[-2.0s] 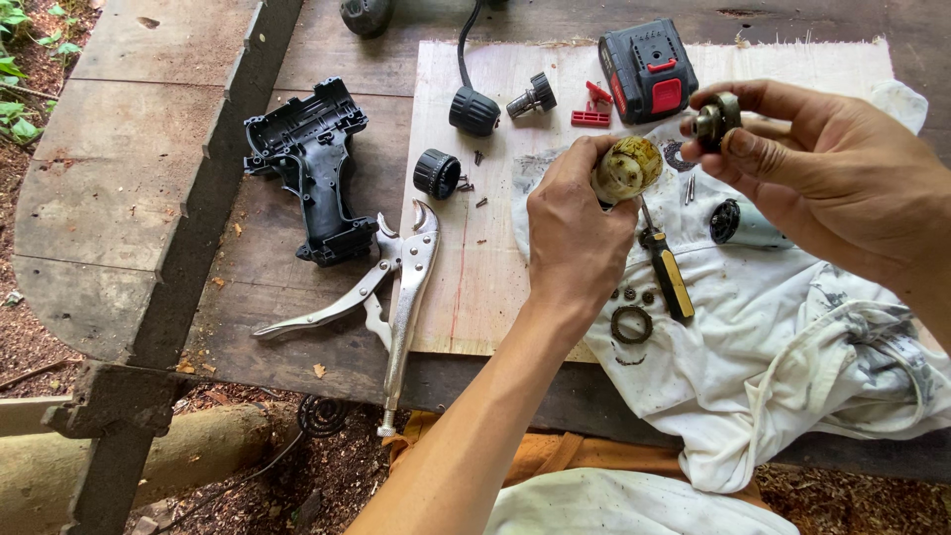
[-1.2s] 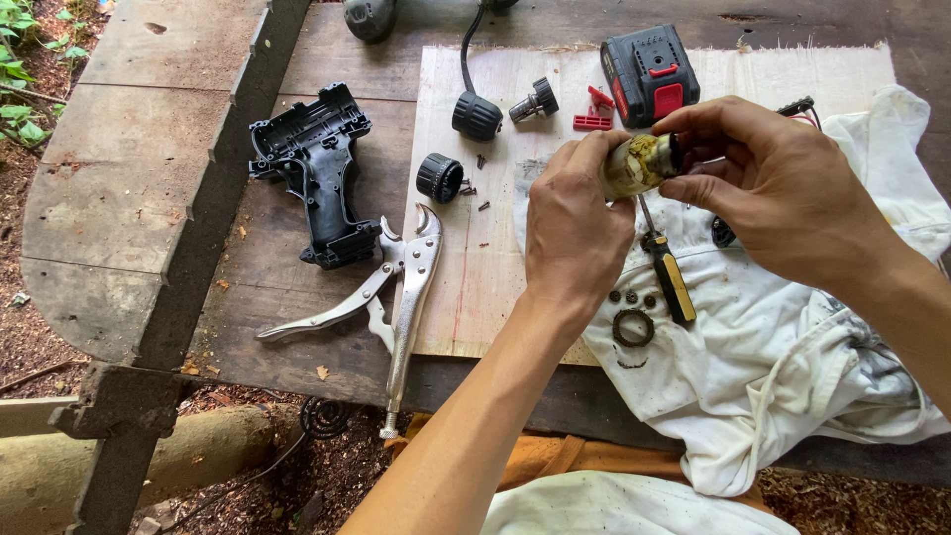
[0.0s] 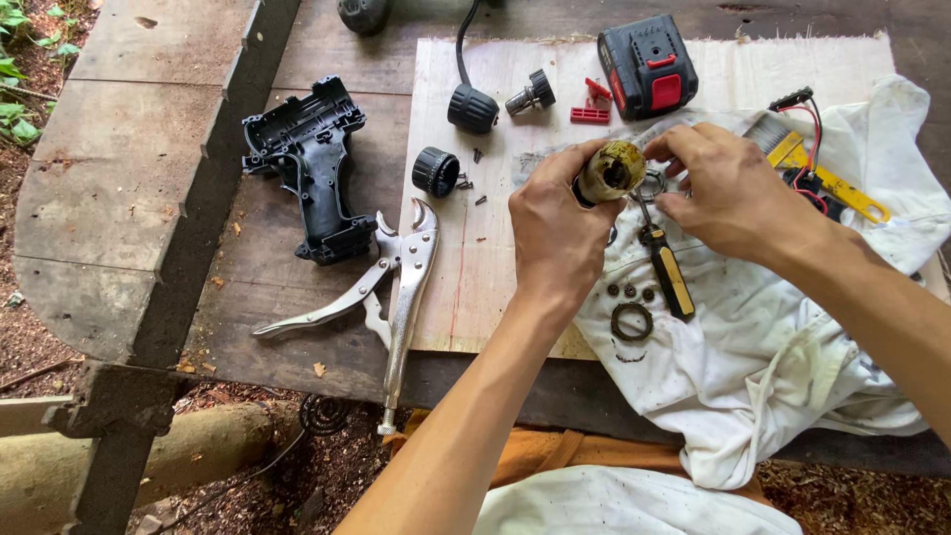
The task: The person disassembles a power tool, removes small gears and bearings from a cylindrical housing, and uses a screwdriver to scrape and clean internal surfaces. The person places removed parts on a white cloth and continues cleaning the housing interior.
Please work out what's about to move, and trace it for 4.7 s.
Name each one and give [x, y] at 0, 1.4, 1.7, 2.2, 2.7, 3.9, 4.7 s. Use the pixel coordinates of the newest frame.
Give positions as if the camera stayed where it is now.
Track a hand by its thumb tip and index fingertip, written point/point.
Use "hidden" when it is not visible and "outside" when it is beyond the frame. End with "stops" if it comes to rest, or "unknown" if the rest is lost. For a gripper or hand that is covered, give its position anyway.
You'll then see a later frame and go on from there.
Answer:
greasy cylindrical gearbox housing: [611, 171] [619, 189] [615, 186] [617, 190] [618, 195] [612, 192] [606, 179]
left hand: [622, 198]/[605, 139] [635, 211]/[626, 150] [631, 206]/[622, 146] [630, 215]/[622, 152] [630, 218]/[624, 157] [632, 218]/[623, 157] [615, 201]/[599, 153]
right hand: [656, 195]/[649, 149] [656, 188]/[639, 164] [649, 196]/[648, 165] [646, 193]/[640, 176] [644, 200]/[647, 181] [644, 194]/[627, 166] [651, 262]/[700, 256]

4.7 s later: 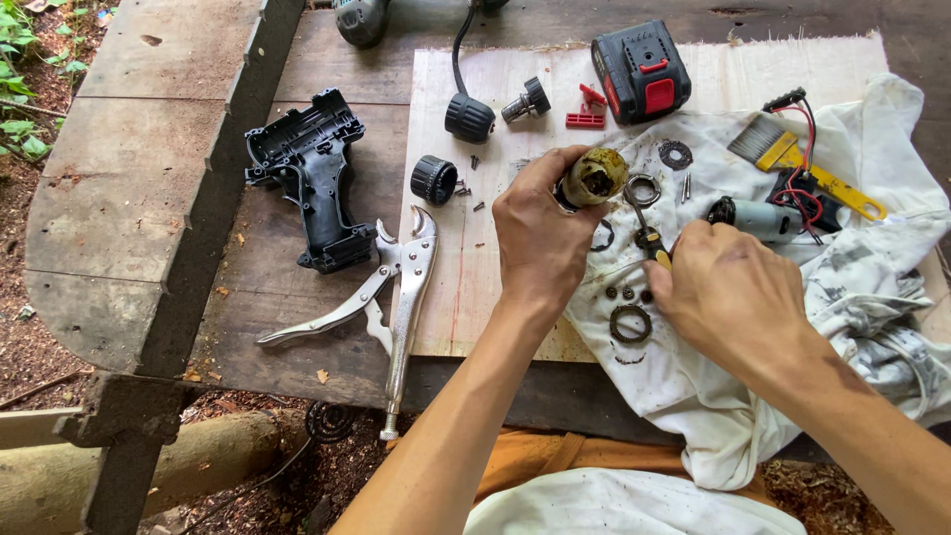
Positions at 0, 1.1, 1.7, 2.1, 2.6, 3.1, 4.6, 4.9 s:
yellow and black screwdriver: [657, 256] [713, 192] [715, 188] [709, 173] [707, 157] [702, 131] [695, 173] [747, 143]
round metal gear carrier: [597, 180] [605, 184] [603, 183] [602, 178] [601, 166] [602, 162] [591, 164] [627, 129]
left hand: [604, 198]/[587, 152] [617, 202]/[603, 149] [617, 201]/[602, 149] [619, 203]/[603, 150] [617, 179]/[599, 133] [622, 185]/[607, 136] [600, 184]/[589, 142] [593, 187]/[575, 145]
right hand: [642, 258]/[690, 250] [689, 190]/[709, 168] [687, 190]/[703, 173] [687, 174]/[707, 163] [676, 157]/[689, 142] [671, 125]/[689, 110] [743, 140]/[718, 183] [809, 107]/[763, 150]

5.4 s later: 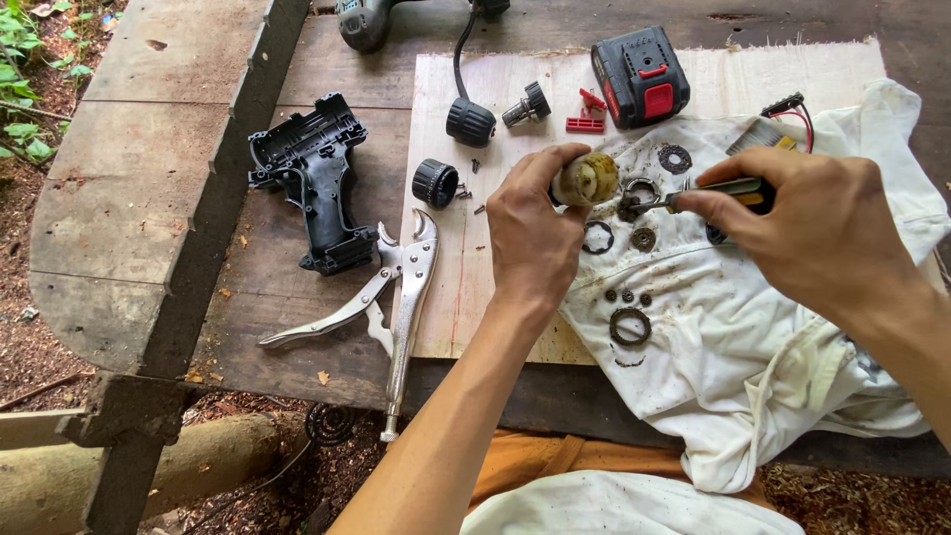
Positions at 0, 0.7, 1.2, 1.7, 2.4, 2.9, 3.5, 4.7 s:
greasy cylindrical gearbox housing: [587, 180] [588, 166] stops
yellow and black screwdriver: [713, 196] [783, 146] [699, 148] [699, 150] [696, 150] [666, 169] [707, 154] [713, 151]
left hand: [589, 186]/[584, 149] [603, 183]/[596, 137] stops
right hand: [691, 206]/[707, 192] [802, 128]/[780, 147] [678, 149]/[685, 130] [685, 156]/[680, 138] [669, 155]/[675, 138] [647, 190]/[658, 150] [693, 155]/[697, 135] [702, 159]/[700, 141]

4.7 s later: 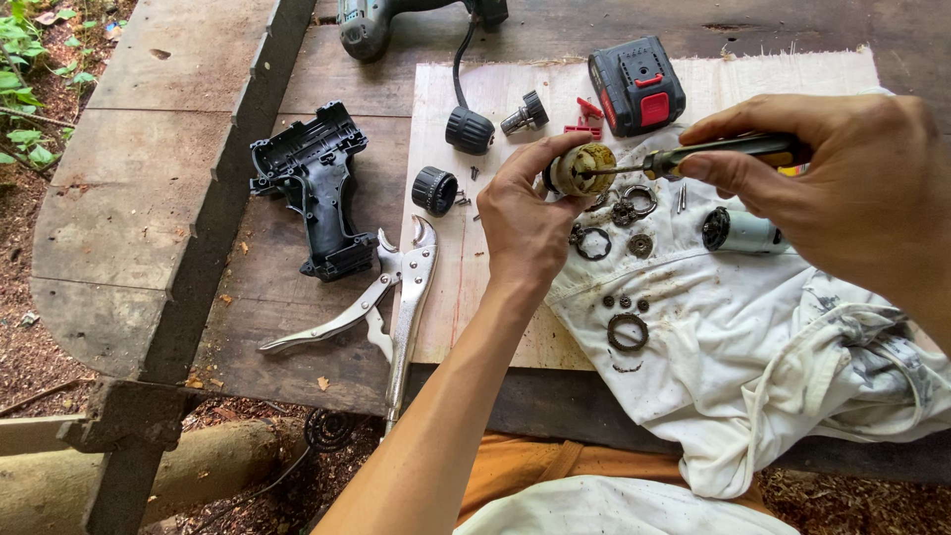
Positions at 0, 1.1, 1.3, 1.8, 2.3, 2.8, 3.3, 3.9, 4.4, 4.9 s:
greasy cylindrical gearbox housing: [582, 171] [575, 172] [579, 174] [578, 174] [574, 176] [571, 176] [567, 175] [567, 181] [562, 174] [559, 175]
yellow and black screwdriver: [707, 156] [704, 223] [702, 217] [697, 204] [714, 209] [719, 198] [663, 227] hidden hidden hidden
left hand: [600, 192]/[588, 137] [592, 193]/[574, 140] [596, 195]/[580, 143] [595, 198]/[578, 146] [588, 197]/[574, 148] [586, 198]/[569, 150] [584, 199]/[566, 147] [584, 202]/[568, 146] [580, 195]/[560, 144] [579, 195]/[558, 144]
right hand: [696, 164]/[695, 146] [701, 222]/[714, 210] [690, 216]/[711, 201] [687, 199]/[698, 191] [736, 178]/[728, 220] [753, 169]/[735, 204] [672, 244]/[692, 208] [609, 200]/[614, 200] [592, 208]/[606, 206] [602, 230]/[612, 188]

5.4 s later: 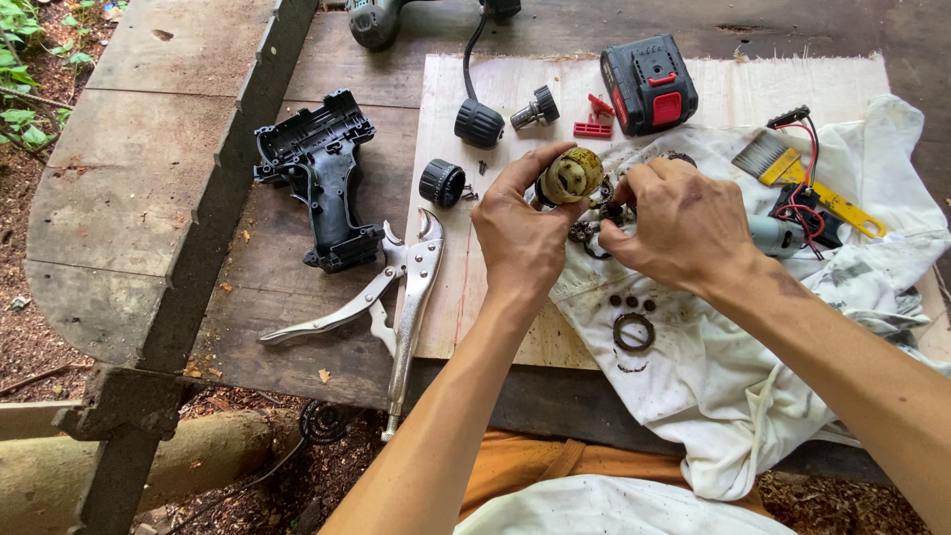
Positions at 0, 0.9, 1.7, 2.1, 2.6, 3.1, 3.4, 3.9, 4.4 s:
round metal gear carrier: [612, 214] [624, 194] [611, 211] [611, 211] [611, 211] [611, 211] [611, 211] [611, 211] hidden
right hand: [605, 229]/[634, 205] [620, 206]/[640, 180] [616, 193]/[625, 187] [624, 209]/[628, 185] [626, 196]/[647, 195] [636, 206]/[638, 184] [618, 219]/[635, 212] [642, 201]/[648, 188] [628, 219]/[643, 214]

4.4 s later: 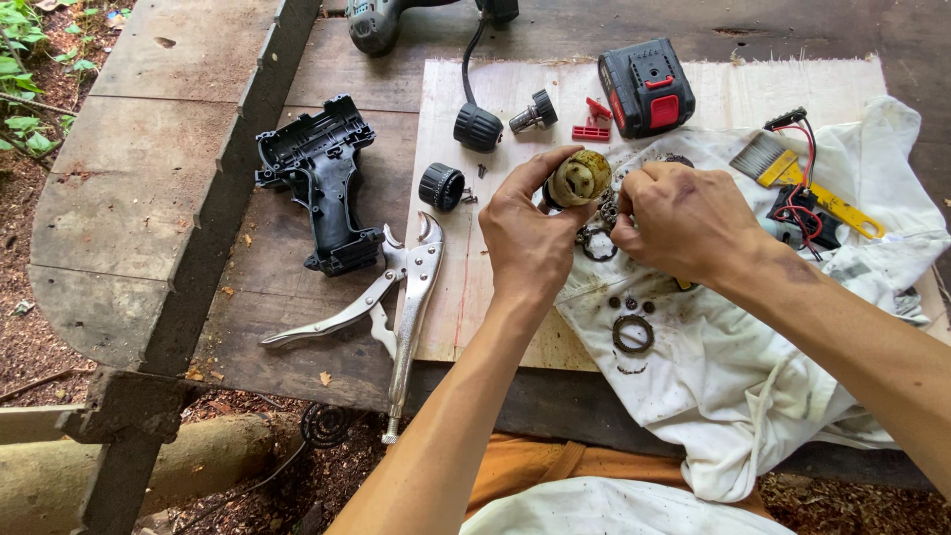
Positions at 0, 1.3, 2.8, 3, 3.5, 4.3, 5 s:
greasy cylindrical gearbox housing: [578, 178] [597, 176] [600, 186] [600, 183] [596, 167] stops
yellow and black screwdriver: [682, 279] [682, 279] [682, 279] [682, 279] [682, 279] [651, 211] [785, 151]
left hand: [597, 199]/[579, 142] [619, 198]/[606, 147] [635, 206]/[618, 150] [632, 203]/[616, 150] [613, 195]/[594, 145] [622, 194]/[603, 136] [620, 190]/[598, 133]
right hand: [627, 217]/[642, 212] [617, 183]/[641, 162] [623, 176]/[614, 156] [630, 175]/[626, 155] [725, 151]/[718, 130] [657, 242]/[689, 200] [835, 119]/[817, 92]

